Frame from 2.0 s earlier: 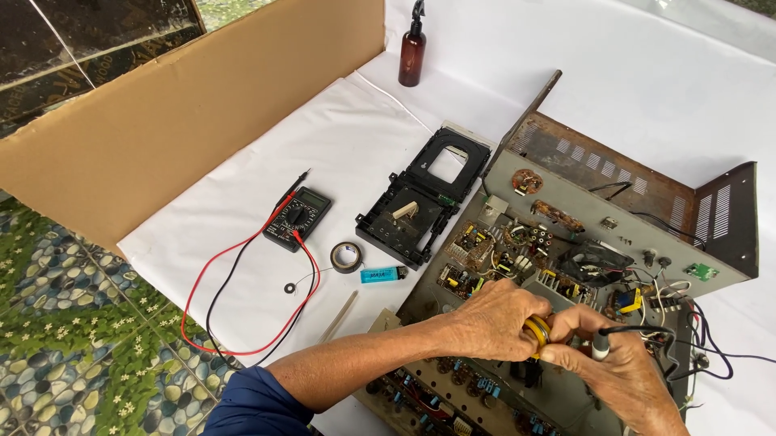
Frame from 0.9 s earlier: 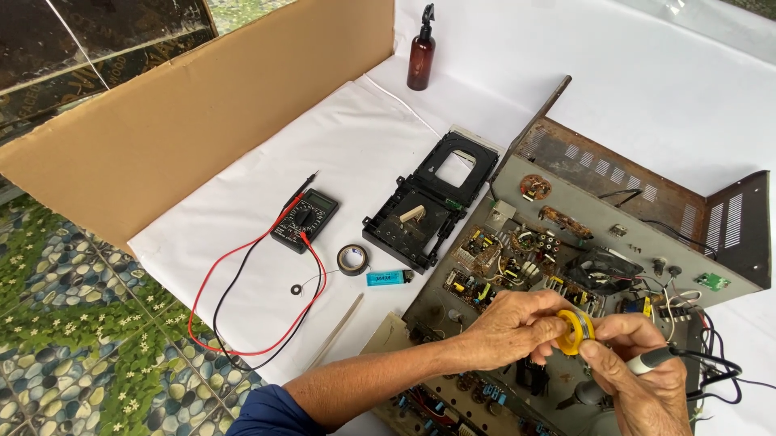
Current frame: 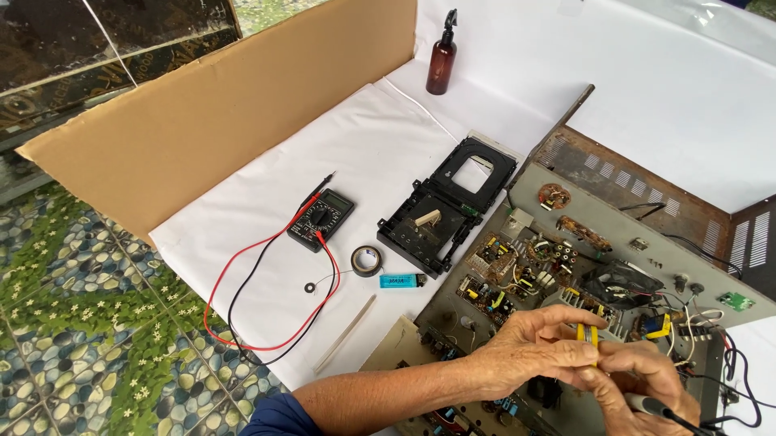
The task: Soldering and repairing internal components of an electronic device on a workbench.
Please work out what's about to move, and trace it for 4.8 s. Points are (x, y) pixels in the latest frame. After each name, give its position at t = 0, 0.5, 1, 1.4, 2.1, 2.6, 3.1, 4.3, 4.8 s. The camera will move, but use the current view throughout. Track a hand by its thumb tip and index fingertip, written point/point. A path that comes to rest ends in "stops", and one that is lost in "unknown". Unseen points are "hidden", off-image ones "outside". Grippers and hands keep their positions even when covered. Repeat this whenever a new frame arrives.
yellow solder wire spool: (587, 339) (569, 340) (575, 349) (583, 356) (561, 351) (462, 202) (380, 196) hidden (382, 206)
grey soldering iron: (643, 403) (643, 394) (639, 391) (641, 405) (612, 408) outside outside hidden outside
left hand: (587, 351)/(605, 323) (577, 366)/(581, 318) (578, 373)/(589, 323) (571, 388)/(590, 326) (562, 372)/(568, 334) (475, 223)/(466, 188) (372, 202)/(382, 187) (394, 204)/(412, 181) (497, 312)/(503, 304)
right hand: (586, 366)/(605, 358) (594, 364)/(589, 346) (583, 365)/(576, 357) (583, 375)/(582, 363) (562, 378)/(563, 361) (645, 400)/(642, 370) (675, 416)/(663, 378) outside/(716, 416) outside

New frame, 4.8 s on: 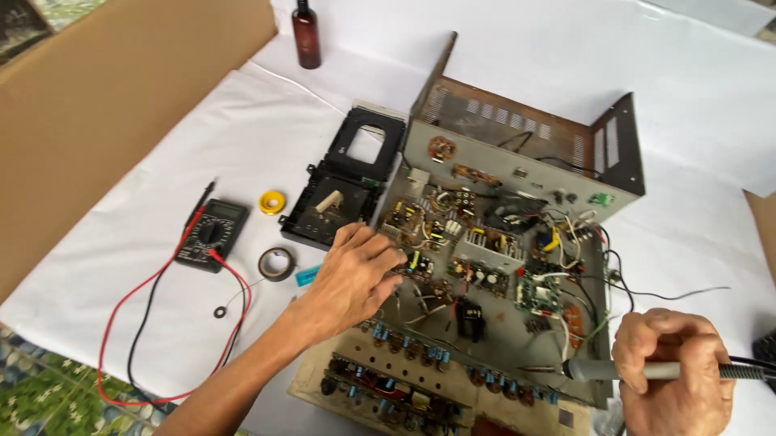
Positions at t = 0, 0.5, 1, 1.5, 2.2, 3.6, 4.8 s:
grey soldering iron: (637, 371) (673, 398) outside outside outside (638, 309) (615, 340)
thin black wire: hidden (587, 303) (587, 303) (587, 303) (587, 303) (603, 297) (578, 307)
right hand: (702, 337)/(657, 330) outside/(751, 382) outside outside/(733, 435) (692, 395)/(665, 401) (626, 305)/(629, 300) (596, 325)/(587, 305)

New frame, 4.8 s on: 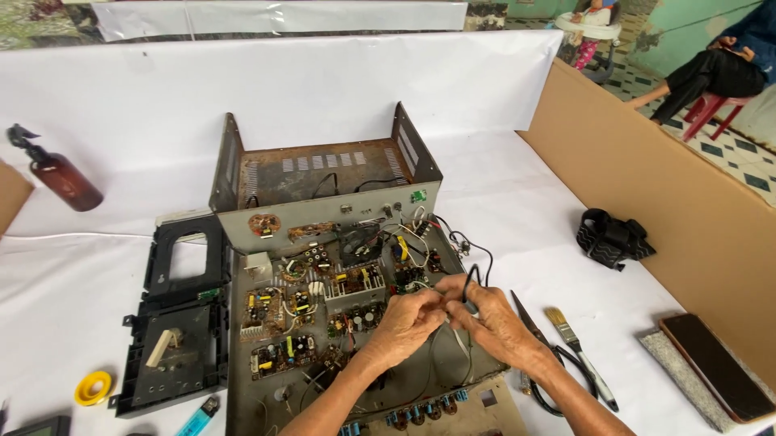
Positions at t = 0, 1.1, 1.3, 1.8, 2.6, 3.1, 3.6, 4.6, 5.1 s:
grey soldering iron: (469, 308) (490, 305) (489, 305) (493, 300) (500, 306) (496, 315) (494, 327) stops
thin black wire: (439, 294) (448, 284) (450, 281) (453, 288) (457, 291) (453, 291) (459, 298) stops
left hand: (437, 312)/(445, 315) (448, 308)/(451, 311) (453, 304)/(457, 310) (445, 302)/(448, 316) (429, 278)/(429, 225) (346, 87)/(309, 1) (456, 332)/(454, 329) (455, 327)/(446, 332) (447, 324)/(452, 328)
right hand: (451, 305)/(437, 292) (458, 296)/(453, 290) (454, 296)/(451, 298) (464, 296)/(465, 308) (463, 302)/(462, 305) (460, 313)/(460, 319) (459, 320)/(462, 327) stops

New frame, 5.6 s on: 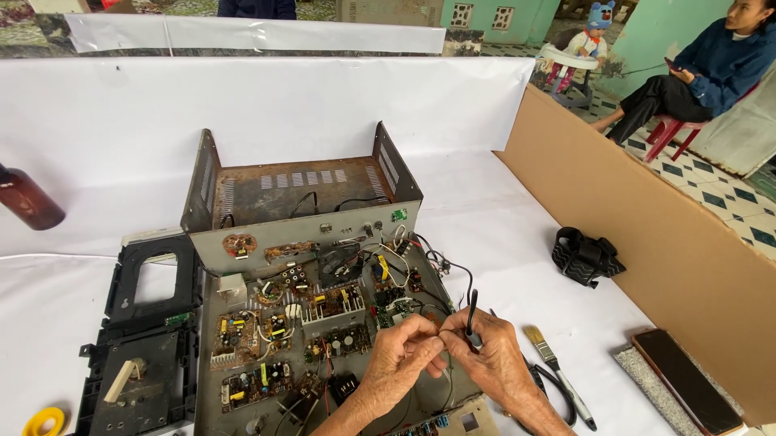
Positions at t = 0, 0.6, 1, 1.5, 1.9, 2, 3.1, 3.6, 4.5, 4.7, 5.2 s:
grey soldering iron: (474, 340) (464, 345) (472, 339) (464, 337) (468, 341) (473, 342) (478, 342) (477, 343) (467, 353) (467, 357) (469, 362)
left hand: (442, 342)/(443, 343) (432, 343)/(438, 349) (427, 338)/(430, 346) (431, 348)/(441, 347) (442, 349)/(445, 333) (441, 347)/(446, 335) (438, 346)/(440, 342) (432, 346)/(438, 343) (431, 365)/(430, 363) (430, 370)/(431, 366) (437, 353)/(445, 353)
right hand: (443, 333)/(444, 339) (440, 339)/(439, 338) (445, 336)/(445, 336) (449, 339)/(448, 330) (450, 343)/(452, 333) (451, 341)/(450, 335) (454, 347)/(449, 338) (449, 348)/(450, 343) (441, 361)/(441, 353) (440, 366)/(440, 357) (452, 354)/(447, 344)

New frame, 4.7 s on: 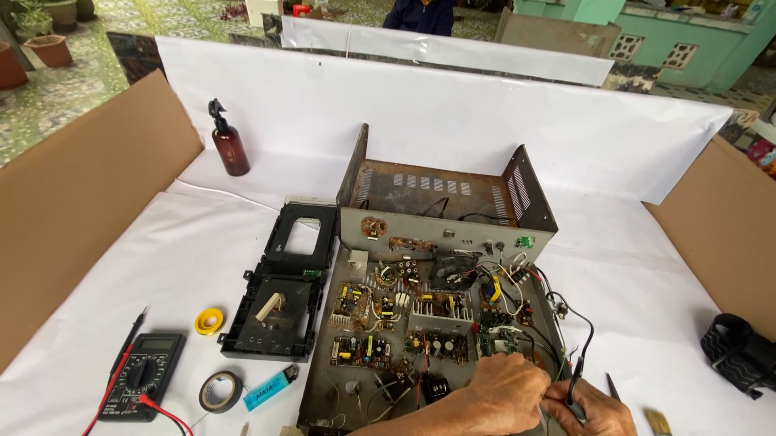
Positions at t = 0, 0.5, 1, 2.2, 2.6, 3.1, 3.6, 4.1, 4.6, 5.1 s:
grey soldering iron: (575, 408) (576, 414) (582, 414) (576, 414) (571, 409) (567, 407) (641, 348) (594, 348) (561, 403) (565, 407)
thin black wire: (552, 357) (553, 357) (556, 359) (555, 357) (553, 356) (547, 350) (547, 349) (540, 343) (548, 351) (551, 353)
left hand: (532, 403)/(532, 400) (543, 389)/(552, 393) (536, 395)/(553, 400) (534, 399)/(547, 399) (529, 398)/(546, 398) (523, 393)/(538, 394) (534, 397)/(538, 401) (537, 394)/(540, 400) (524, 394)/(535, 397) (526, 392)/(532, 398)
right hand: (540, 404)/(542, 396) (558, 397)/(554, 385) (562, 398)/(556, 395) (556, 401)/(548, 395) (550, 395)/(541, 396) (541, 387)/(537, 384) (579, 328)/(636, 245) (541, 352)/(568, 267) (539, 395)/(527, 380) (531, 400)/(530, 400)

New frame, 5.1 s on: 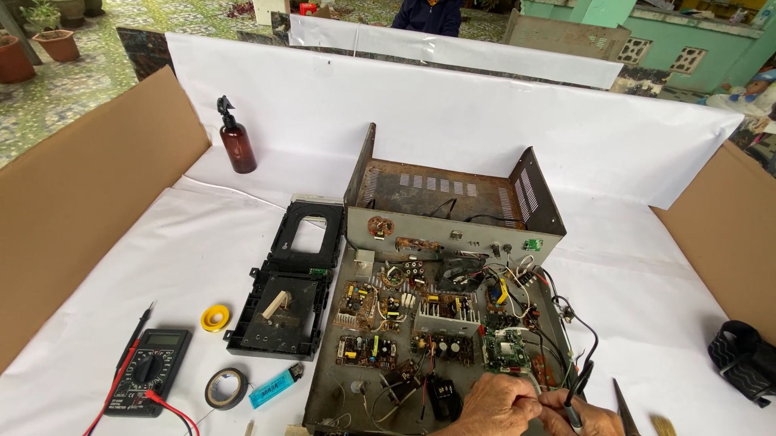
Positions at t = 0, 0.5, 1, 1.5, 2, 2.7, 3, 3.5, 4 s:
grey soldering iron: (572, 417) (573, 424) (562, 427) (564, 427) (566, 429) (576, 423) (571, 425) (571, 425) (580, 431)
left hand: (533, 400)/(539, 406) (529, 406)/(537, 407) (527, 410)/(537, 410) (530, 412)/(550, 411) (536, 413)/(553, 411) (522, 403)/(531, 410) (529, 408)/(528, 410) (529, 412)/(526, 401) (526, 412)/(518, 420)
right hand: (537, 408)/(536, 408) (540, 413)/(534, 406) (551, 418)/(538, 406) (564, 426)/(541, 405) (561, 427)/(543, 406) (543, 409)/(538, 398) (538, 413)/(531, 407) (537, 409)/(535, 397) (539, 420)/(537, 406)

